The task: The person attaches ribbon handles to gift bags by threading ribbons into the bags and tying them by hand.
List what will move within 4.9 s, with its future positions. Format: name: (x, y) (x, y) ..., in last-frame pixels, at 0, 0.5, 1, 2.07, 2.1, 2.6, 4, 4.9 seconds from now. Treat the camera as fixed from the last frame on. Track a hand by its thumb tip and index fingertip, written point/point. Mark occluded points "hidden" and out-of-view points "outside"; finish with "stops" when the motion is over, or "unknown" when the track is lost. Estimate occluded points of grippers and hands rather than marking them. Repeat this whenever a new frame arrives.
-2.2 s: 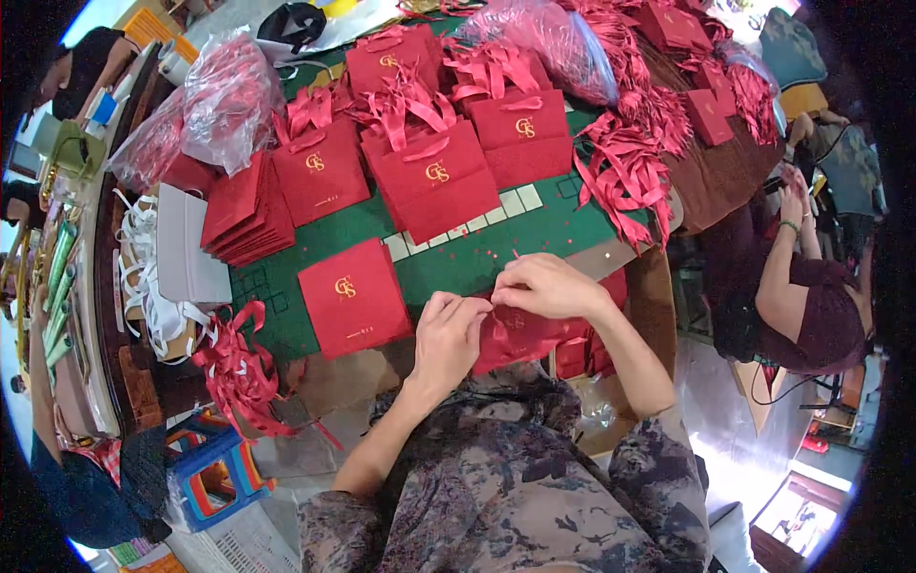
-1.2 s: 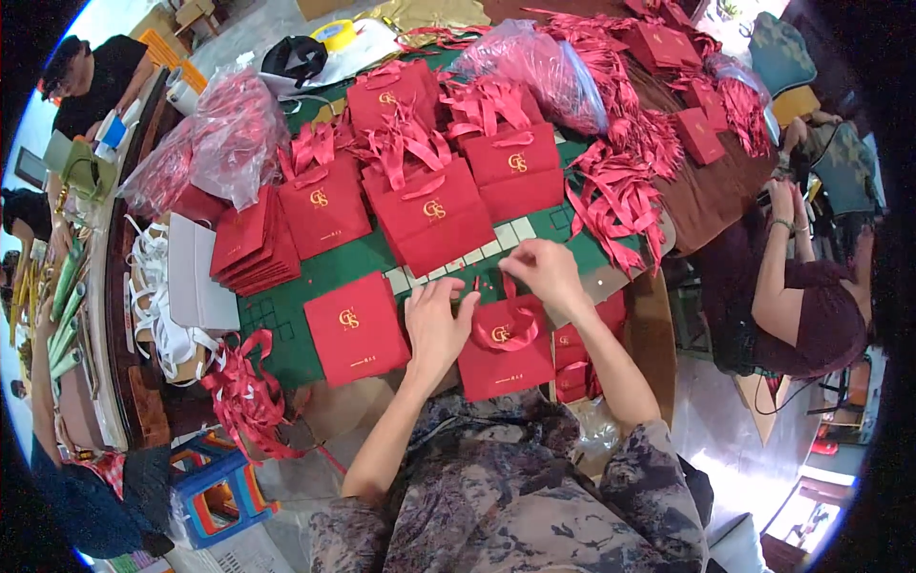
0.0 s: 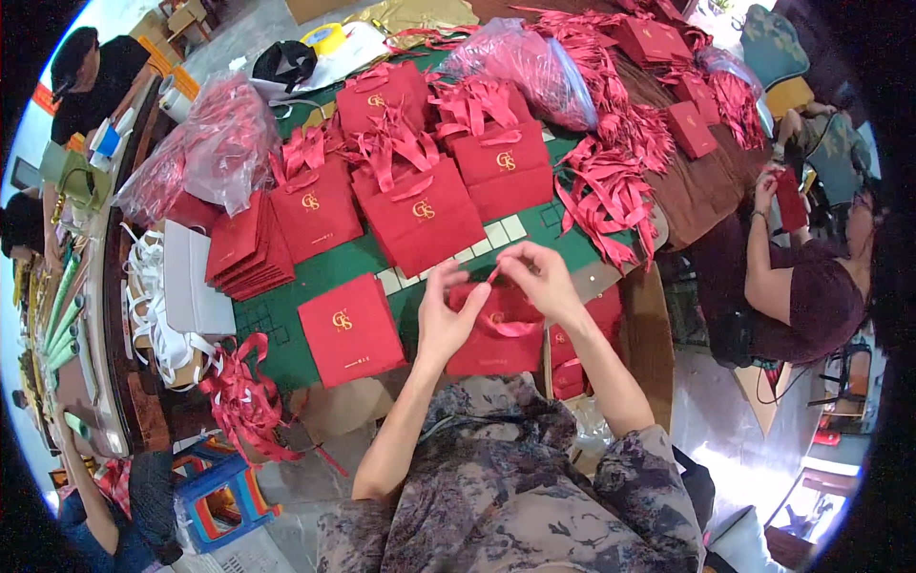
red paper gift bag: (495, 332) (499, 336) (470, 322) (460, 320) (459, 322) (456, 324) (483, 339) (477, 347)
red satin ribbon: (508, 328) (519, 265) (482, 261) (460, 285) stops
left hand: (481, 289)/(465, 271) (483, 361)/(466, 322) (478, 366)/(451, 325) (467, 333)/(466, 312) (468, 334)/(467, 313) (496, 326)/(500, 316) (474, 323)/(474, 305) (475, 324)/(474, 314)
right hand: (502, 260)/(498, 260) (525, 216)/(520, 218) (472, 303)/(481, 271) (597, 261)/(603, 263) (593, 267)/(599, 268) (509, 331)/(506, 321) (498, 315)/(501, 308) (502, 302)/(512, 294)

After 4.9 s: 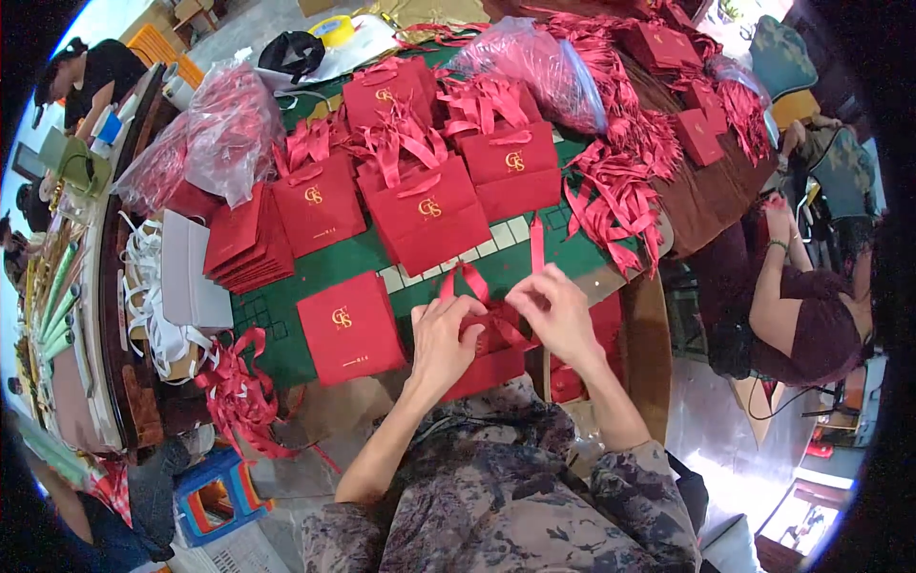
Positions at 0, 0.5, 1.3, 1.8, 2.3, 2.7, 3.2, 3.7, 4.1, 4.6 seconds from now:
red satin ribbon: (537, 261) (535, 322) (547, 289) (531, 330) (539, 330) (542, 337) (542, 337) (538, 325) (540, 333) (531, 356)
left hand: (479, 325)/(479, 315) (481, 324)/(489, 316) (464, 318)/(460, 298) (446, 333)/(443, 311) (448, 327)/(447, 323) (451, 331)/(450, 326) (453, 331)/(455, 326) (451, 341)/(452, 326) (454, 344)/(455, 332) (466, 341)/(466, 334)
right hand: (508, 303)/(519, 296) (498, 314)/(500, 313) (532, 222)/(546, 221) (509, 320)/(509, 312) (480, 341)/(483, 332) (479, 349)/(481, 341) (477, 348)/(481, 339) (470, 345)/(475, 337) (469, 335)/(476, 329) (477, 324)/(486, 318)

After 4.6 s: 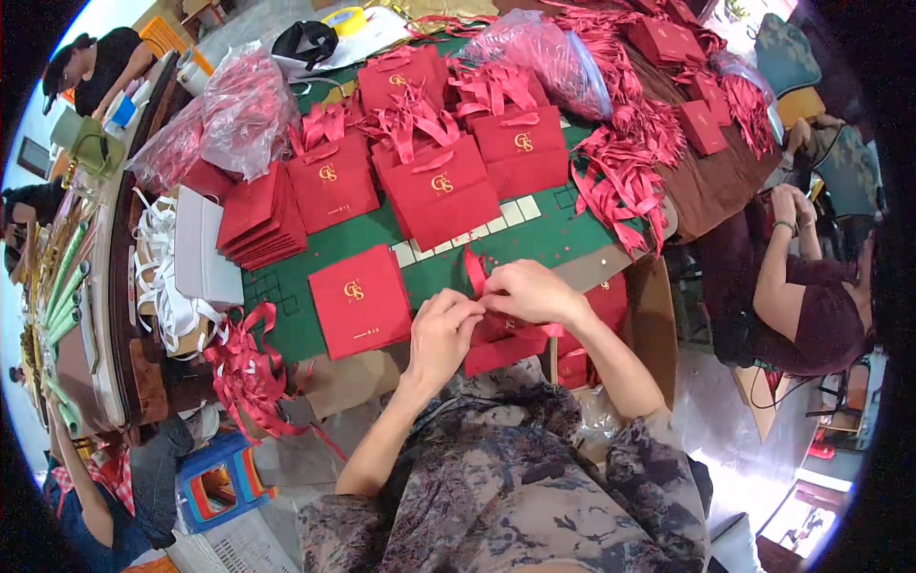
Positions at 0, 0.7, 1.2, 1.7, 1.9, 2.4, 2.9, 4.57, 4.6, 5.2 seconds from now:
red paper gift bag: (504, 332) (503, 332) (502, 338) (497, 326) (497, 326) (498, 308) (497, 316) (448, 208) stops
red paper gift bag: (359, 302) (359, 302) (359, 302) (359, 302) (359, 302) (359, 302) (359, 302) (360, 305) (360, 305) (437, 310)
red satin ribbon: (474, 266) (474, 266) (474, 266) (474, 266) (474, 266) (507, 236) (505, 236) hidden hidden hidden
red satin ribbon: (538, 331) (510, 322) (510, 334) (504, 333) (502, 333) (512, 305) (519, 255) (439, 177) stops
left hand: (474, 317)/(474, 309) (462, 293)/(457, 283) (481, 285)/(465, 276) (486, 272)/(482, 266) (486, 274)/(483, 269) (496, 317)/(475, 277) (491, 330)/(477, 291) (336, 308)/(303, 298) (341, 311)/(307, 300) (414, 327)/(378, 297)
right hand: (485, 300)/(493, 295) (508, 238)/(511, 242) (497, 274)/(503, 269) (499, 267)/(494, 263) (499, 266)/(493, 263) (523, 225)/(518, 227) (533, 202)/(530, 199) (421, 308)/(436, 286) (412, 314)/(427, 290) (482, 312)/(491, 301)

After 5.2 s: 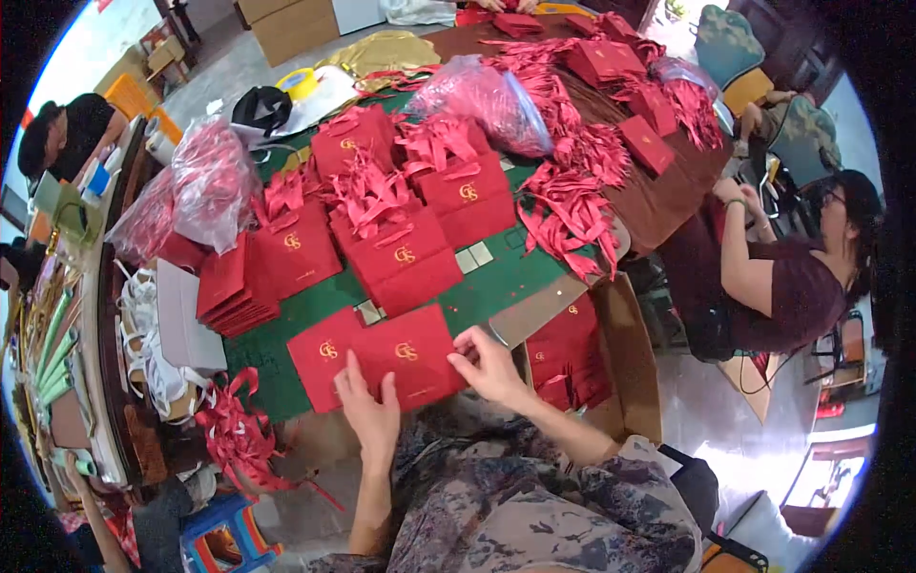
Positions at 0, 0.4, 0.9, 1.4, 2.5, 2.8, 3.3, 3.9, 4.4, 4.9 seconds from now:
red paper gift bag: (409, 360) (451, 357) (452, 354) (450, 358) (459, 363) (461, 367) (457, 362) (460, 367) (456, 365) (445, 363)
red satin ribbon: hidden hidden (537, 271) (489, 292) (521, 293) (519, 296) (517, 289) (522, 296) (498, 306) (487, 322)
left hand: (389, 377)/(352, 352) (424, 376)/(392, 346) (467, 368)/(461, 351) (465, 361)/(462, 353) (450, 333)/(446, 324) (447, 336)/(445, 329) (453, 336)/(454, 331) (455, 341)/(458, 335) (436, 334)/(431, 322) (520, 352)/(517, 332)
right hand: (451, 356)/(460, 344) (555, 287)/(564, 281) (517, 309)/(519, 310) (485, 346)/(492, 341) (467, 332)/(475, 330) (464, 335)/(471, 329) (478, 308)/(484, 308) (458, 293)/(458, 297) (553, 278)/(552, 265) (536, 341)/(530, 329)

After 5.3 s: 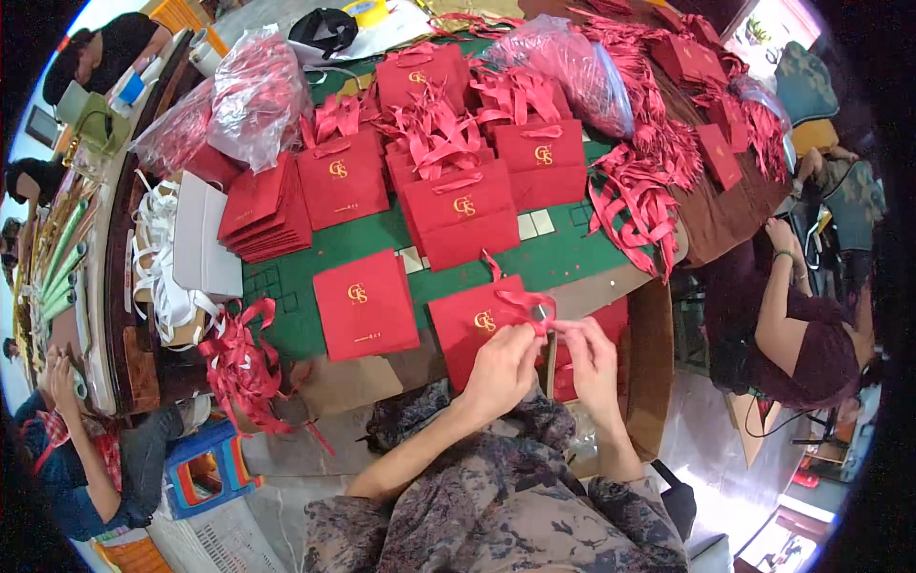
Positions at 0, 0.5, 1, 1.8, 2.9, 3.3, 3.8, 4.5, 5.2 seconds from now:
red paper gift bag: (482, 331) (482, 331) (488, 335) (503, 331) (513, 348) (504, 350) (505, 350) (506, 343) (507, 338)
red satin ribbon: (525, 302) (517, 300) (518, 305) (539, 307) (529, 360) (523, 367) (522, 368) (504, 334) (508, 328)
left hand: (535, 343)/(535, 340) (519, 363)/(528, 336) (456, 322)/(447, 295) (461, 316)/(460, 311) (484, 326)/(484, 322) (480, 320)/(480, 313) (479, 322)/(478, 315) (468, 305)/(469, 297) (498, 269)/(490, 266)
right hand: (566, 332)/(560, 328) (545, 338)/(545, 328) (487, 328)/(492, 317) (477, 327)/(488, 325) (494, 311)/(501, 306) (488, 303)/(498, 306) (492, 310)/(497, 310) (493, 252)/(499, 258) (519, 266)/(524, 262)

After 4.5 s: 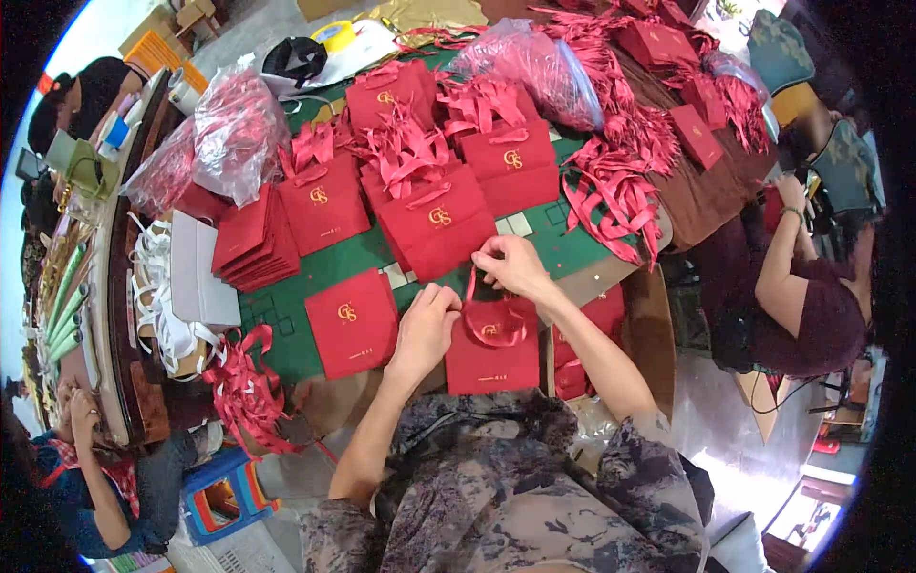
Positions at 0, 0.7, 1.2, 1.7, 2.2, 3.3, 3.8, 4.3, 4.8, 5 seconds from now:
red paper gift bag: (492, 347) (493, 342) (493, 342) (493, 342) (506, 328) (492, 337) (487, 338) (482, 340) (491, 344) (491, 344)
red satin ribbon: (494, 338) (497, 331) (502, 332) (509, 332) (526, 288) (464, 268) stops
red satin ribbon: hidden hidden hidden hidden hidden hidden (590, 234) (553, 230) (545, 235) (531, 235)
left hand: (453, 314)/(453, 306) (480, 276)/(472, 274) (491, 277)/(485, 276) (496, 285)/(489, 280) (498, 349)/(476, 315) (481, 328)/(463, 289) (475, 327)/(464, 288) (472, 323)/(459, 297) (480, 305)/(475, 302) (481, 308)/(475, 304)
right hand: (473, 259)/(480, 265) (501, 270)/(506, 265) (498, 270)/(494, 265) (505, 266)/(501, 265) (541, 232)/(536, 230) (493, 289)/(489, 276) (616, 258)/(622, 250) (511, 279)/(520, 278) (489, 292)/(504, 291) (500, 297)/(505, 288)

